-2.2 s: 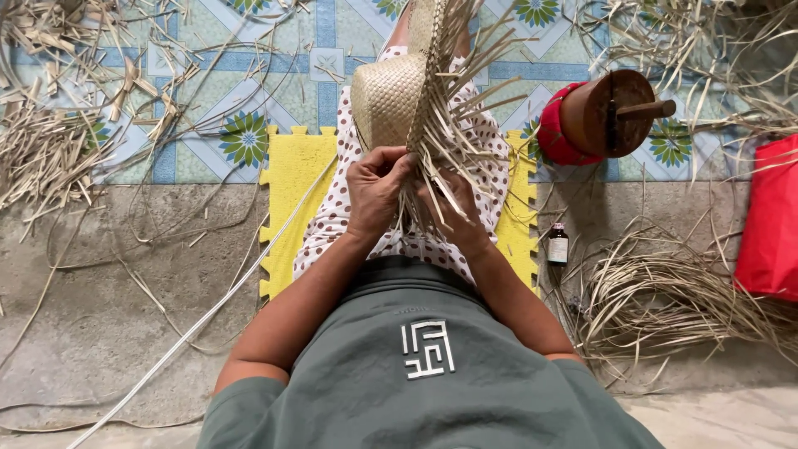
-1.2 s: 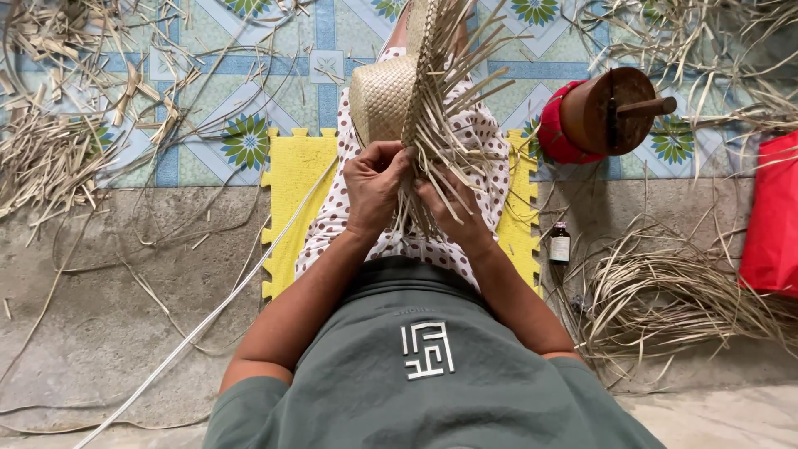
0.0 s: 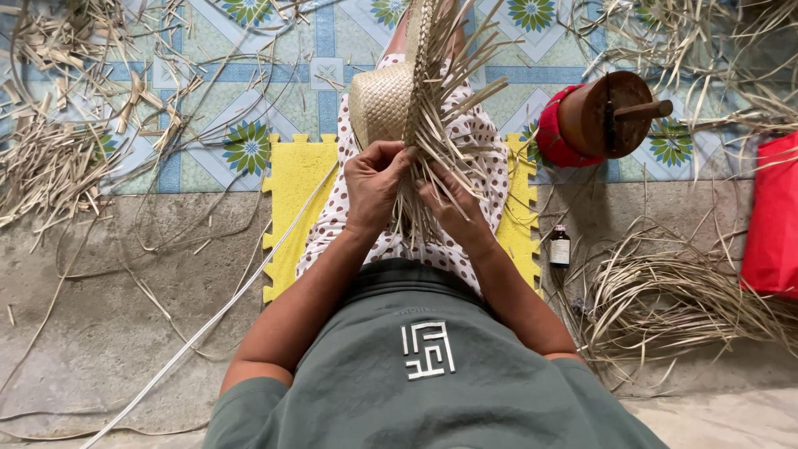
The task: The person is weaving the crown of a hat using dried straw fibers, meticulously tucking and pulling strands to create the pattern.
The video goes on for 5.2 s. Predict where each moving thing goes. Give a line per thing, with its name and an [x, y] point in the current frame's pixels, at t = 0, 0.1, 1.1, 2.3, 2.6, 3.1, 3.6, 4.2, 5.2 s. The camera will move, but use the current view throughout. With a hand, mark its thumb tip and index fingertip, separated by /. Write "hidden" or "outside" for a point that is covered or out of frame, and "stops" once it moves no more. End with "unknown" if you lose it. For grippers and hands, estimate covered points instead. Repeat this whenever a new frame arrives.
left hand: [419, 149]/[416, 150] [418, 147]/[415, 147] [415, 144]/[423, 148] [416, 144]/[416, 140] [418, 143]/[415, 139] [380, 135]/[412, 143] [425, 144]/[424, 142] [417, 140]/[418, 148] [414, 138]/[415, 144]
right hand: [427, 191]/[426, 173] [414, 190]/[422, 171] [438, 129]/[440, 114] [429, 122]/[431, 115] [425, 131]/[429, 118] [561, 142]/[563, 124] [439, 195]/[441, 193] [437, 206]/[439, 212] [418, 185]/[421, 194]

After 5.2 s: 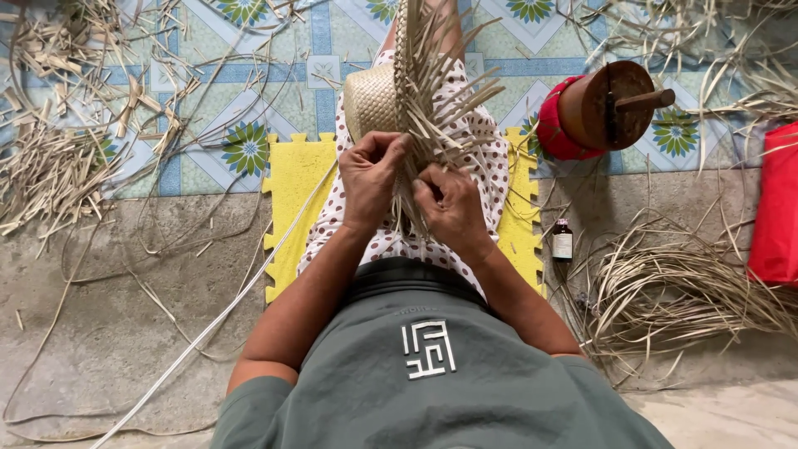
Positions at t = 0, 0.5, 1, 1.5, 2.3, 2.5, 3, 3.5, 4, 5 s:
partly woven straw hat: [403, 97] [403, 98] [412, 108] [415, 86] [398, 108] [398, 109] [403, 109] stops
left hand: [407, 135]/[408, 141] [407, 131]/[413, 134] [411, 165]/[415, 163] [422, 140]/[426, 136] [403, 169]/[404, 164] [404, 169]/[403, 166] [395, 164]/[403, 162] [409, 161]/[407, 155] stops
right hand: [414, 182]/[417, 192] [481, 129]/[483, 118] [430, 145]/[433, 142] [437, 111]/[436, 109] [415, 140]/[413, 141] [416, 134]/[414, 136] [468, 103]/[466, 97] [412, 201]/[425, 196] [413, 203]/[416, 209] [433, 176]/[434, 170]

